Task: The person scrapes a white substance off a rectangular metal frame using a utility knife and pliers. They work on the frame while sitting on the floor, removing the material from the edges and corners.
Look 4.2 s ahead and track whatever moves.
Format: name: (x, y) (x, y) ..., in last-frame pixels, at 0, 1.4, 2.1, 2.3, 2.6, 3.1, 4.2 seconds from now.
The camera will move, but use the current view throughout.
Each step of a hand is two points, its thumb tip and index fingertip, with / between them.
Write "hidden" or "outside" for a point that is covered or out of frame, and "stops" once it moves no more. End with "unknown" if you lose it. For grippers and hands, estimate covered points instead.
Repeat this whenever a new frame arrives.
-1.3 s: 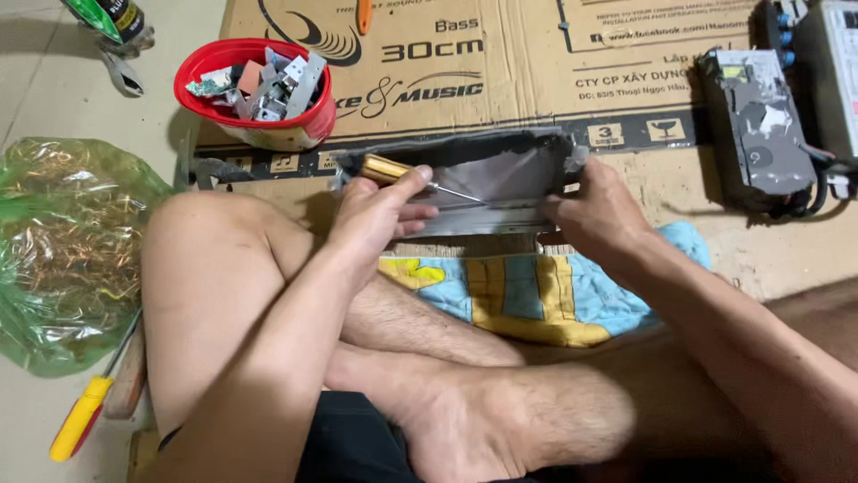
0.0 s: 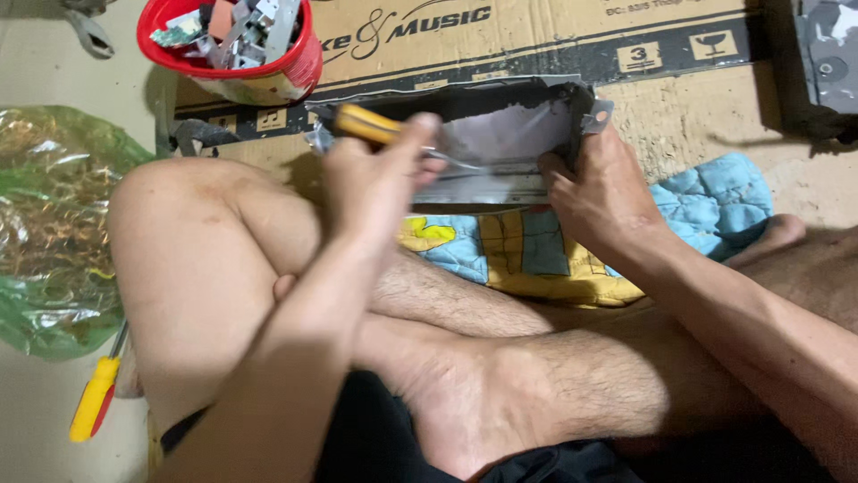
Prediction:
orange-handled flat screwdriver: (402, 141) (440, 148) (444, 156) (456, 160) (480, 167) (417, 146) (456, 165)
left hand: (439, 116)/(430, 140) (467, 131)/(449, 155) (476, 160)/(468, 146) (482, 167)/(475, 153) (512, 179)/(496, 155) (456, 152)/(442, 137) (482, 177)/(468, 158)
right hand: (542, 162)/(558, 140) (557, 89)/(556, 123) (543, 96)/(554, 137) (542, 92)/(555, 137) (556, 96)/(571, 133) (568, 88)/(575, 128) (573, 95)/(579, 129)

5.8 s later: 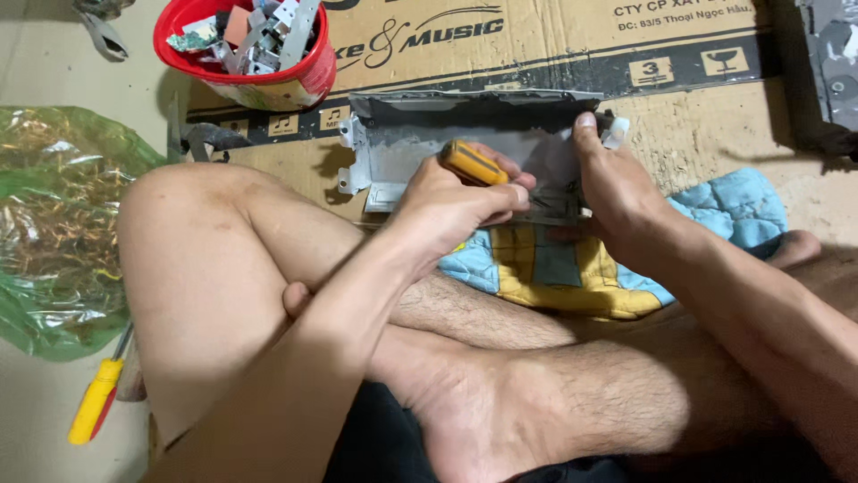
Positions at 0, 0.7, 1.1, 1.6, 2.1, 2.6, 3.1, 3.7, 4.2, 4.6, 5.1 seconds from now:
rectangular gray metal frame: (480, 154) (536, 119) (537, 109) (557, 102) (560, 134) (596, 163) (603, 157) (599, 164) stops
orange-handled flat screwdriver: (496, 177) (418, 175) (423, 194) (425, 193) (426, 177) (425, 181) (437, 191) hidden hidden hidden hidden
left hand: (523, 200)/(510, 170) (438, 178)/(437, 166) (431, 201)/(432, 183) (438, 195)/(435, 178) (424, 184)/(424, 168) (423, 184)/(431, 175) (441, 205)/(434, 180) (442, 217)/(451, 221) (440, 201)/(447, 205) stops
right hand: (583, 108)/(589, 147) (640, 127)/(647, 147) (638, 117)/(671, 118) (554, 138)/(564, 159) (592, 122)/(606, 114) (584, 125)/(584, 97) (487, 204)/(504, 130) (503, 207)/(476, 161) (487, 215)/(472, 174) stops

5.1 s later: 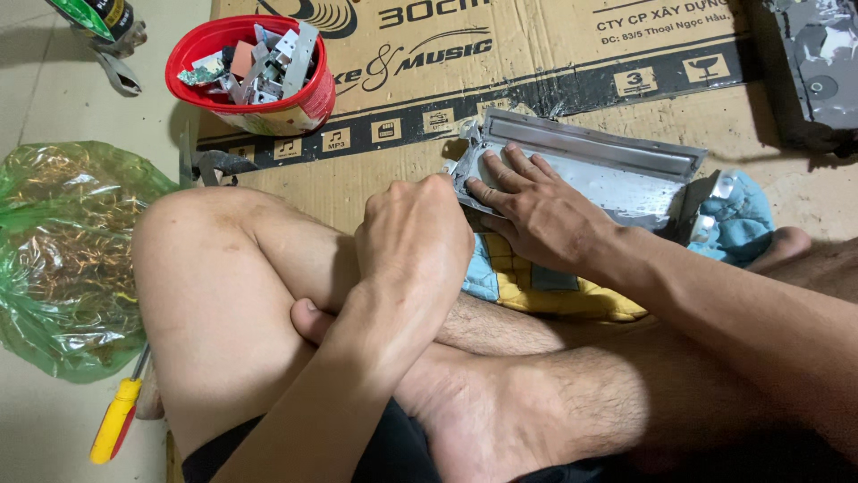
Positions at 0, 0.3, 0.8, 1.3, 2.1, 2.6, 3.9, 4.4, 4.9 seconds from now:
left hand: (432, 208)/(442, 209) (451, 198)/(456, 216) (432, 209)/(444, 219) (440, 201)/(448, 219) (434, 215)/(440, 225) (452, 201)/(456, 221) (452, 206)/(460, 223) (452, 211)/(453, 231) (445, 215)/(447, 230)

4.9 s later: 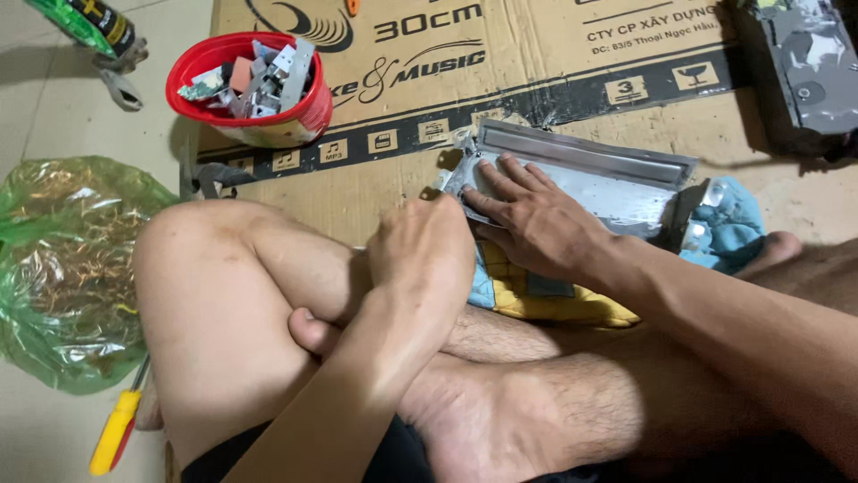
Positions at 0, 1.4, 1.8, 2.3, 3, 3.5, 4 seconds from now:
orange-handled flat screwdriver: hidden hidden (424, 219) (423, 222) (407, 202) (420, 216) (431, 234)
left hand: (438, 225)/(441, 240) (424, 237)/(433, 245) (416, 230)/(422, 227) (414, 225)/(426, 220) (402, 206)/(417, 199) (410, 215)/(424, 210) (433, 242)/(438, 242)

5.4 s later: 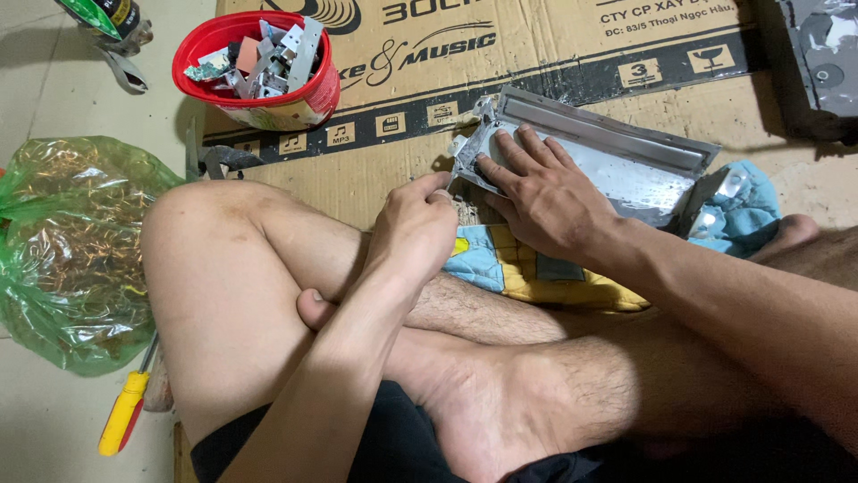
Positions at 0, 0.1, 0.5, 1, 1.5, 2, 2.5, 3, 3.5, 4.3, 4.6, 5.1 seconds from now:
orange-handled flat screwdriver: (442, 193) (444, 193) (449, 199) (445, 209) (456, 192) (447, 192) (470, 179) (488, 191) (491, 197) (496, 207) stops
left hand: (439, 198)/(454, 180) (444, 199)/(460, 180) (448, 194)/(450, 181) (441, 189)/(449, 177) (454, 191)/(454, 177) (450, 177)/(465, 176) (466, 174)/(470, 169) (473, 183)/(493, 184) (464, 177)/(490, 175) (474, 183)/(503, 193) stops
right hand: (485, 197)/(475, 157) (485, 197)/(476, 157) (484, 194)/(477, 155) (482, 189)/(476, 152) (485, 189)/(479, 151) (487, 189)/(480, 153) (508, 198)/(485, 156) (500, 196)/(483, 153) (496, 210)/(485, 157) (502, 201)/(485, 156) (496, 199)/(484, 154) (503, 201)/(483, 155)

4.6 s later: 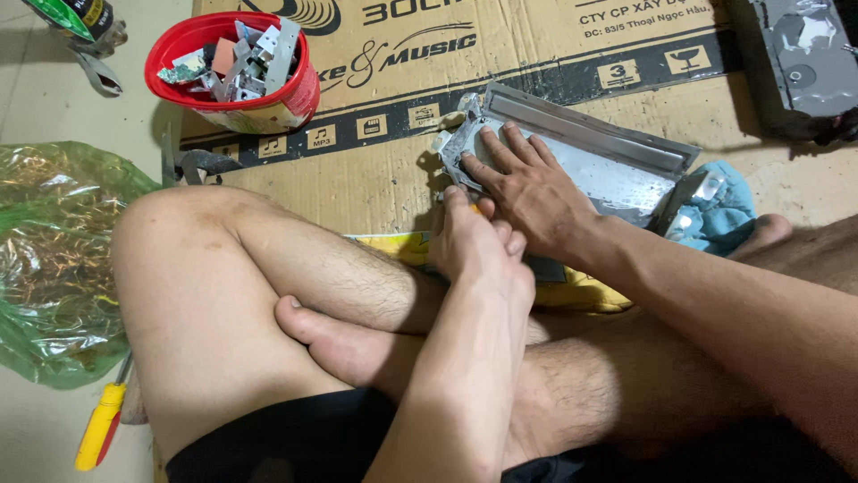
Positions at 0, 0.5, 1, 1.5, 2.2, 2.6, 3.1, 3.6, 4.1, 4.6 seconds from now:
orange-handled flat screwdriver: (472, 208) (475, 205) (475, 206) (475, 206) hidden hidden (331, 165) (417, 183) stops
left hand: (450, 189)/(478, 195) (449, 182)/(478, 196) (439, 176)/(468, 184) (456, 197)/(468, 188) (435, 182)/(450, 163) (430, 144)/(415, 153) (320, 158)/(338, 152) (412, 196)/(423, 187) (412, 207)/(420, 196) (412, 207)/(418, 190)

